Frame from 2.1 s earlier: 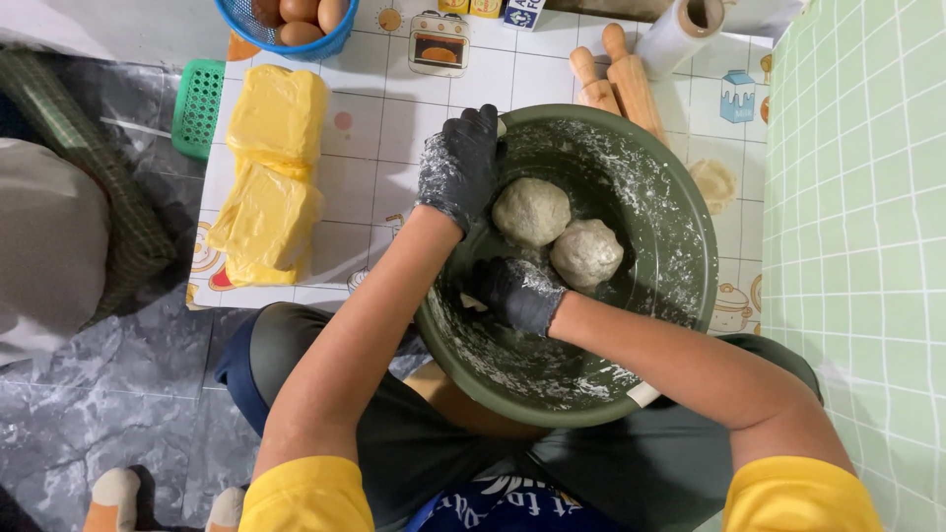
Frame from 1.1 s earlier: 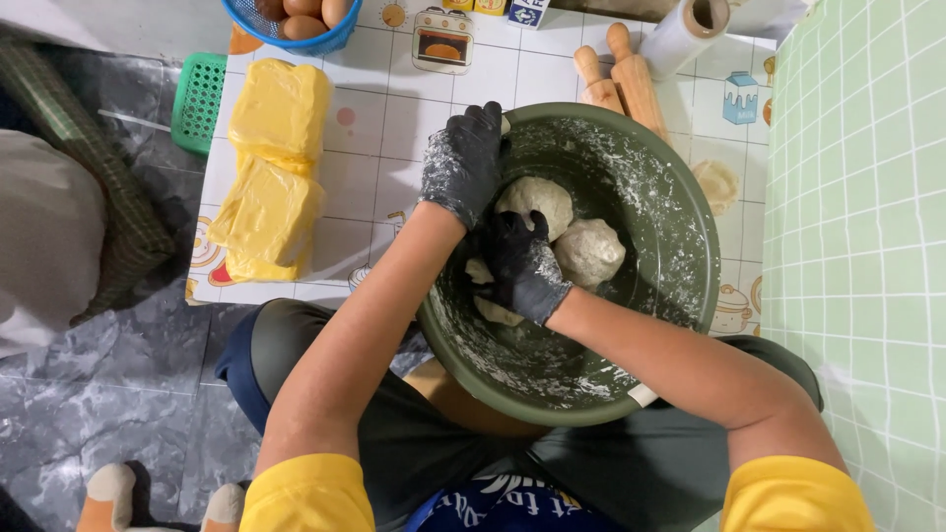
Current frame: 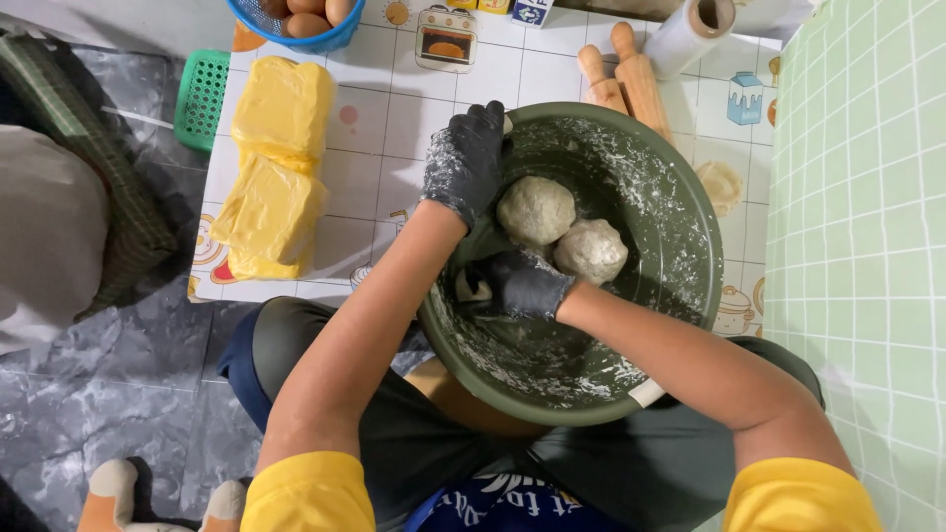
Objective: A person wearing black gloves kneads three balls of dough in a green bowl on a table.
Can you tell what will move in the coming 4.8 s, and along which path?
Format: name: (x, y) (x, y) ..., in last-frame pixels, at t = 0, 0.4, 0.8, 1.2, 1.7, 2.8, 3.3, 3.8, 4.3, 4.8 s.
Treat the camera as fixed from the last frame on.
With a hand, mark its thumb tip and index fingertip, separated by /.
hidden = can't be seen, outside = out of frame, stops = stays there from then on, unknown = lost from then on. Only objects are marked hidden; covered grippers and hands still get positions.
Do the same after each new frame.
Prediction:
small pale dough ball: (482, 290) (481, 286) (479, 293) (483, 266) (480, 283) (484, 284) (485, 277) (483, 286) (494, 290) (492, 301)
right hand: (465, 308)/(471, 281) (452, 296)/(464, 263) (448, 305)/(459, 265) (458, 293)/(468, 244) (459, 310)/(465, 250) (440, 286)/(470, 250) (455, 288)/(461, 243) (458, 287)/(468, 254) (460, 283)/(467, 257) (464, 298)/(472, 274)

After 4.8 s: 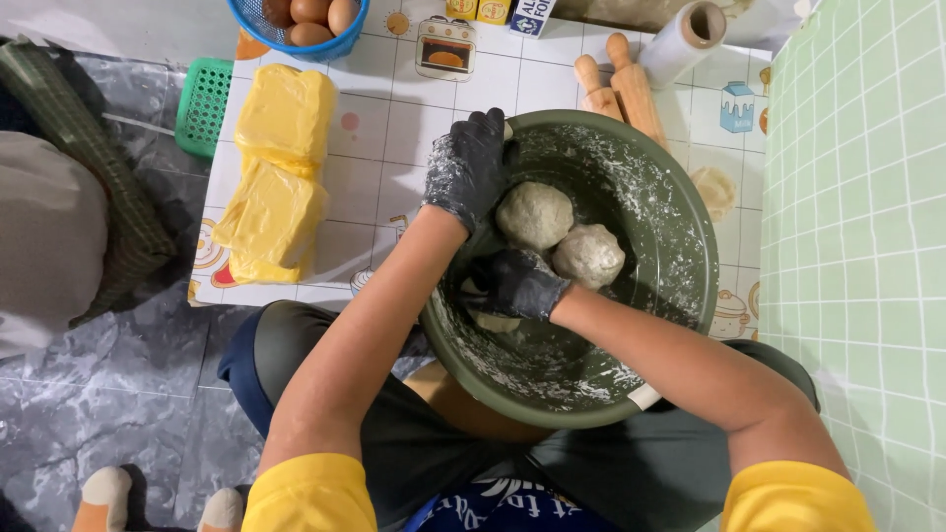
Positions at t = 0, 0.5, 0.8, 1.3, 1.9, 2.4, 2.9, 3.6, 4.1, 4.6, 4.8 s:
small pale dough ball: (491, 306) (489, 304) (490, 264) (484, 294) (483, 265) (480, 297) (484, 301) (479, 301) (481, 296) (477, 282) (475, 302)
right hand: (463, 303)/(471, 279) (455, 296)/(460, 265) (467, 280)/(471, 252) (456, 323)/(459, 275) (460, 279)/(471, 237) (468, 324)/(466, 286) (469, 311)/(465, 278) (469, 309)/(465, 278) (457, 314)/(453, 282) (459, 310)/(457, 274) (457, 322)/(453, 286)

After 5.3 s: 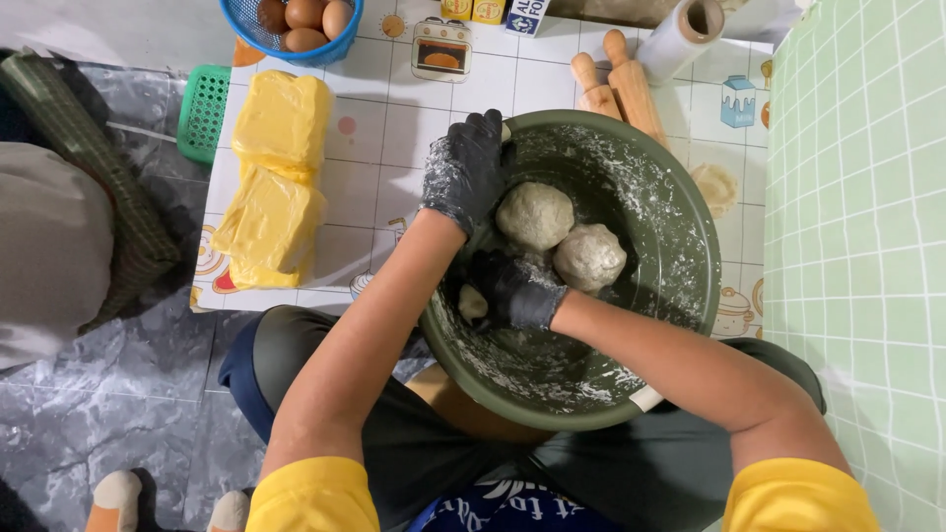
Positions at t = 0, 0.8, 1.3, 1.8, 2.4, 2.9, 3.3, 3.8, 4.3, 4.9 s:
small pale dough ball: (479, 301) (475, 294) (478, 295) (481, 300) (483, 296) (488, 295) (486, 299) (480, 281) (485, 279) (490, 294)
right hand: (461, 307)/(460, 252) (460, 319)/(466, 282) (468, 310)/(470, 258) (484, 329)/(477, 306) (479, 312)/(475, 286) (469, 293)/(468, 266) (465, 281)/(468, 254) (476, 293)/(471, 263) (464, 287)/(456, 247) (468, 286)/(474, 255)

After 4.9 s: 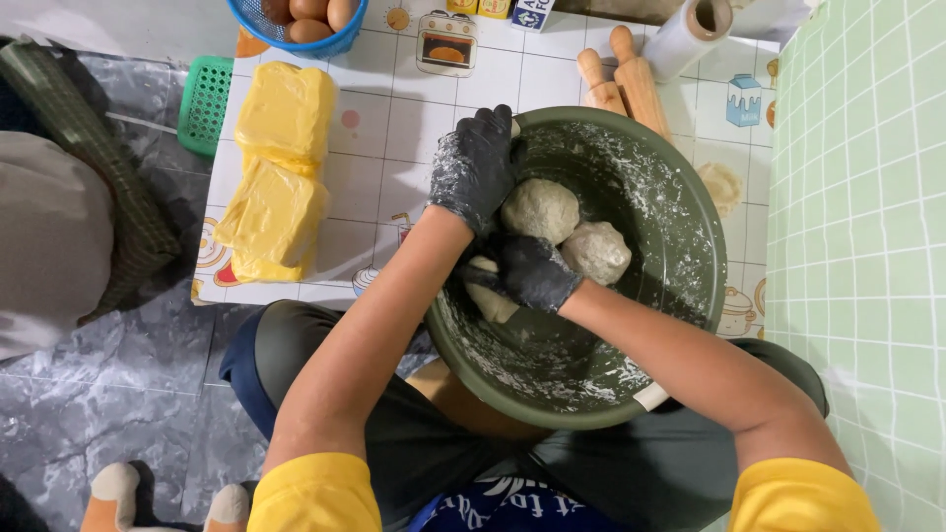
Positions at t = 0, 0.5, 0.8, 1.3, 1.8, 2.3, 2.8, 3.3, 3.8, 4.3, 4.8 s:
small pale dough ball: (491, 291) (491, 303) (484, 294) (479, 269) (480, 297) (492, 303) (486, 298) (476, 279) (472, 283) (486, 316) (494, 299)
right hand: (469, 284)/(475, 252) (461, 306)/(466, 272) (456, 316)/(456, 272) (474, 328)/(462, 269) (482, 317)/(476, 272) (471, 303)/(473, 269) (467, 317)/(472, 287) (473, 307)/(480, 276) (468, 298)/(477, 265) (464, 309)/(477, 275) (472, 292)/(487, 256)

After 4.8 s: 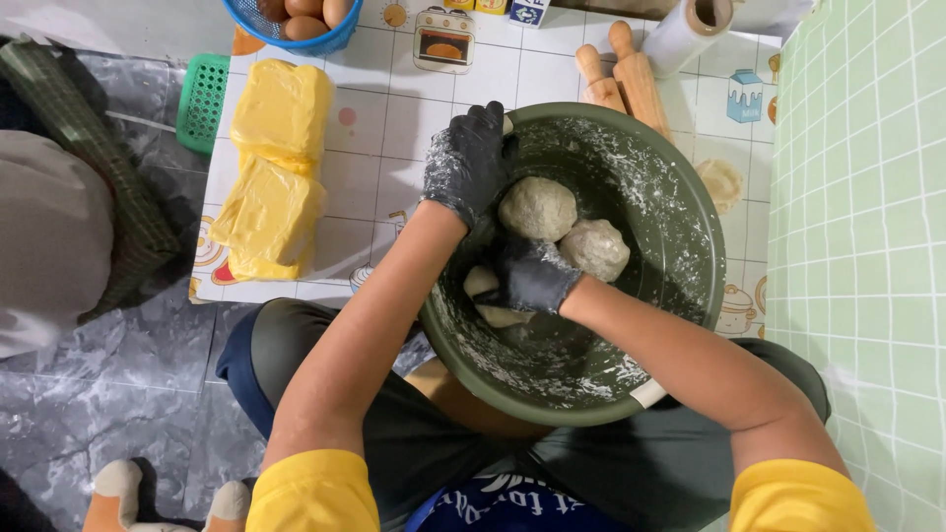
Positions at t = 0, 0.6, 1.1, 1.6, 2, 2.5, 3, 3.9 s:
small pale dough ball: (494, 299) (485, 280) (478, 275) (503, 314) (506, 297) (523, 313) (528, 314) (554, 319)
left hand: (517, 147)/(495, 108) (521, 144)/(498, 109) (520, 144)/(499, 109) (523, 145)/(499, 110) (518, 136)/(505, 99) (526, 348)/(553, 276) (560, 327)/(559, 297) (575, 345)/(604, 298)
right hand: (471, 292)/(487, 255) (503, 302)/(505, 279) (490, 309)/(486, 279) (486, 321)/(479, 298) (530, 220)/(538, 211) (626, 156)/(633, 155) (620, 157)/(631, 161) (628, 148)/(634, 163)

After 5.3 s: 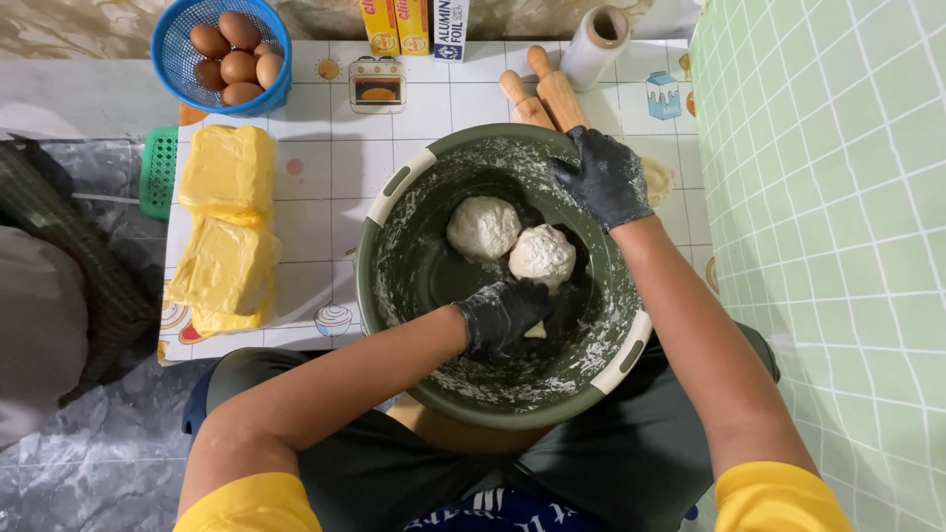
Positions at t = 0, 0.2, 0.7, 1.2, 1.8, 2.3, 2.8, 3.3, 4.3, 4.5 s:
small pale dough ball: (529, 327) (545, 324) (531, 348) (541, 351) (526, 351) (523, 350) (526, 332) (500, 333) (525, 317) (520, 331)
left hand: (542, 347)/(552, 309) (553, 346)/(574, 287) (552, 360)/(566, 320) (555, 366)/(553, 341) (535, 368)/(553, 325) (546, 355)/(548, 334) (526, 356)/(536, 320) (516, 353)/(530, 303) (526, 339)/(537, 291) (534, 336)/(544, 292)

